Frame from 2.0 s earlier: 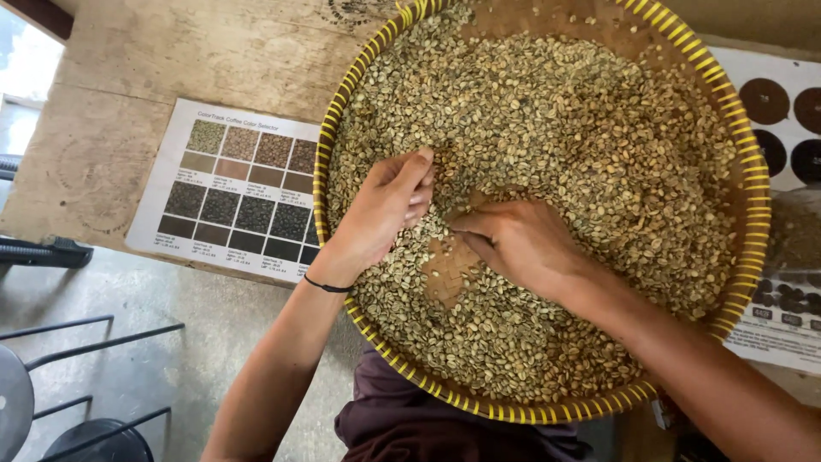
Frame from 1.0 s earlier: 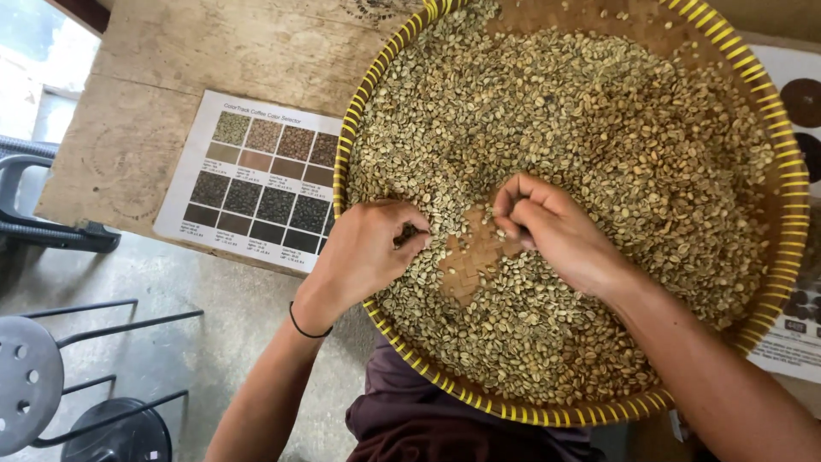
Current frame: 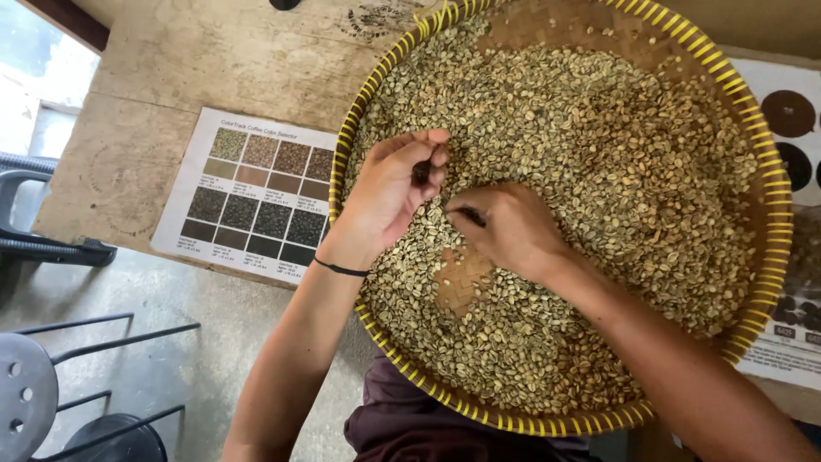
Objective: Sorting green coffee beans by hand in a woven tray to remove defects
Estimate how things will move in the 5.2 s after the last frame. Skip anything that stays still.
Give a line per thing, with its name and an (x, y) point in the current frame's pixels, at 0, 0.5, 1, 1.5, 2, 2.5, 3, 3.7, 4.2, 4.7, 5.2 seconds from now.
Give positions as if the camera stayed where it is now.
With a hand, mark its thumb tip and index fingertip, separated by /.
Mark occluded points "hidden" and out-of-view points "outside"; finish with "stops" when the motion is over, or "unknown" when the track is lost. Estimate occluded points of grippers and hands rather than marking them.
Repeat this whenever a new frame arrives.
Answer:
left hand: (432, 142)/(448, 140) (422, 191)/(435, 199) (421, 209)/(430, 207) (417, 149)/(429, 154) (407, 155)/(420, 149) (412, 171)/(434, 172) (407, 165)/(424, 159) (522, 174)/(514, 159) (606, 241)/(602, 217) (438, 191)/(442, 190) (421, 204)/(425, 195)
right hand: (458, 213)/(447, 209) (474, 214)/(460, 208) (477, 212)/(465, 205) (452, 210)/(442, 203) (457, 204)/(444, 198) (467, 225)/(450, 220) (493, 223)/(475, 214) (625, 141)/(621, 123) (621, 129)/(598, 123) (573, 149)/(557, 176) (505, 204)/(491, 194)

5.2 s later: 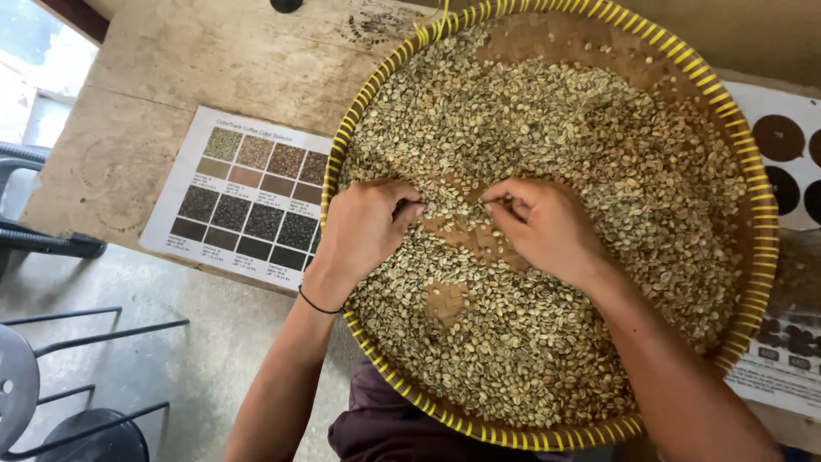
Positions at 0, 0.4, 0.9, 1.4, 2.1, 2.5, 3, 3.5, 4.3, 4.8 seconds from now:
left hand: (416, 214)/(421, 205) (409, 214)/(412, 208) (418, 216)/(424, 213) (435, 219)/(435, 219) (533, 143)/(540, 136) (528, 99)/(535, 126) (544, 145)/(559, 152) (549, 178)/(552, 175) (569, 197)/(572, 191) (560, 206)/(560, 204)
right hand: (500, 219)/(487, 208) (476, 216)/(465, 210) (471, 214)/(455, 209) (493, 221)/(473, 209) (589, 149)/(582, 141) (587, 186)/(580, 180) (591, 190)/(572, 186) (585, 192)/(572, 189) (641, 158)/(611, 177) (632, 167)/(616, 171)

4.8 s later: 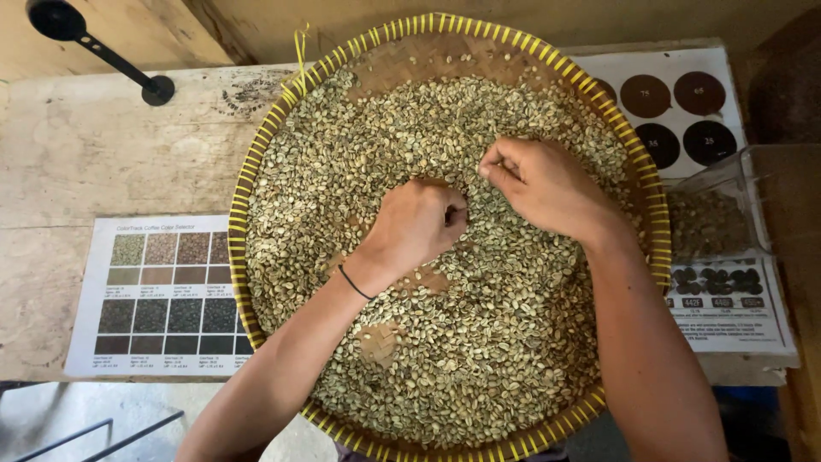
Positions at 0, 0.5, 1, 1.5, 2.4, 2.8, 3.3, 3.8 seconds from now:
handful of dark defective coffee beans: hidden hidden (392, 182) (417, 191) (435, 188) hidden hidden hidden
left hand: (458, 221)/(460, 219) (392, 146)/(399, 156) (398, 152)/(414, 155) (413, 160)/(448, 175) (388, 149)/(464, 147) (558, 254)/(545, 146) (467, 241)/(461, 175) (453, 249)/(442, 186)
right hand: (495, 176)/(486, 182) (468, 213)/(465, 209) (466, 216)/(469, 206) (456, 185)/(448, 185) (492, 134)/(448, 131) (505, 156)/(458, 127) (622, 146)/(622, 222) (782, 207)/(775, 191)

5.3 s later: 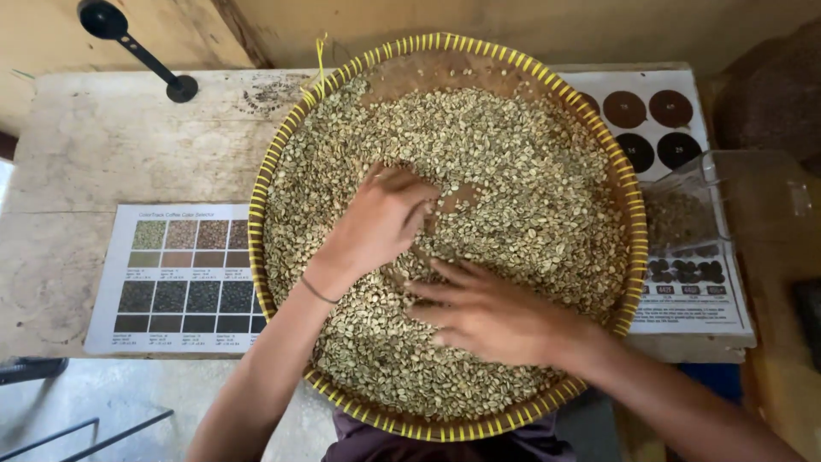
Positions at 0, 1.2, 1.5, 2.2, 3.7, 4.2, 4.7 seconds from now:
left hand: (426, 207)/(438, 206) (454, 228)/(449, 219) (447, 213)/(447, 216) (445, 222)/(444, 217) (423, 238)/(427, 238) (424, 249)/(429, 247) (427, 244)/(431, 238)
right hand: (438, 343)/(401, 318) (490, 202)/(493, 193) (517, 193)/(512, 185) (478, 212)/(472, 212) (460, 221)/(453, 216) (479, 199)/(475, 205) (469, 242)/(464, 238)

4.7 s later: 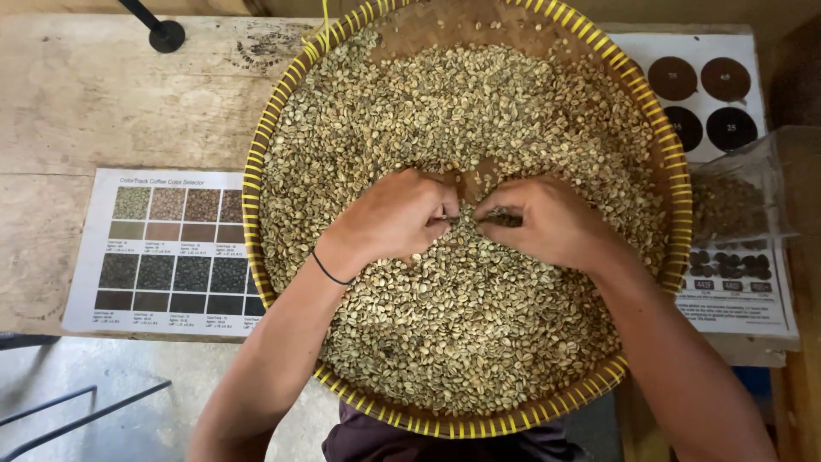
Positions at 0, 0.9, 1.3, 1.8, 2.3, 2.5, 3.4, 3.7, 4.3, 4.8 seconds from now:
left hand: (443, 228)/(447, 220) (459, 224)/(463, 222) (436, 225)/(457, 211) (456, 178)/(470, 179) (520, 204)/(525, 205) (512, 217)/(517, 216) (495, 202)/(499, 203) (456, 133)/(469, 155) (476, 164)/(514, 181) (388, 129)/(401, 141)
right hand: (490, 226)/(484, 222) (529, 203)/(519, 198) (525, 210)/(516, 203) (544, 219)/(539, 207) (564, 184)/(550, 188) (544, 207)/(535, 210) (550, 207)/(544, 197) (537, 214)/(535, 206) (471, 225)/(468, 212) (542, 134)/(552, 103)

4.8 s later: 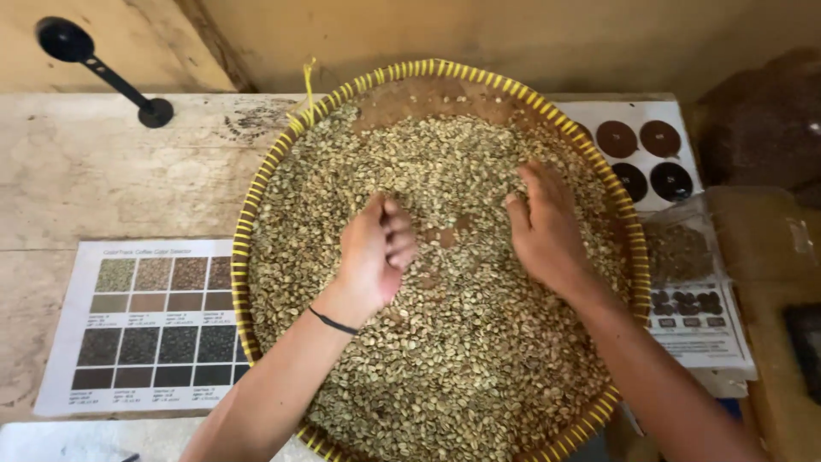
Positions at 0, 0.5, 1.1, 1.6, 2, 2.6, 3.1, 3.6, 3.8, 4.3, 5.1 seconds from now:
left hand: (375, 197)/(389, 210) (341, 170)/(363, 164) (355, 171)/(375, 175) (328, 155)/(356, 166) (360, 175)/(373, 187) (394, 216)/(400, 214) (382, 191)/(386, 193) (386, 178)/(409, 195) (380, 175)/(408, 200) (398, 240)/(406, 234) (384, 193)/(403, 204)
right hand: (514, 199)/(520, 170) (368, 314)/(370, 246) (463, 303)/(441, 312) (379, 260)/(354, 221) (496, 263)/(474, 250) (437, 201)/(426, 201) (431, 218)/(429, 213) (429, 191)/(423, 180) (428, 197)/(408, 186) (452, 218)/(445, 216) (458, 224)/(455, 220)

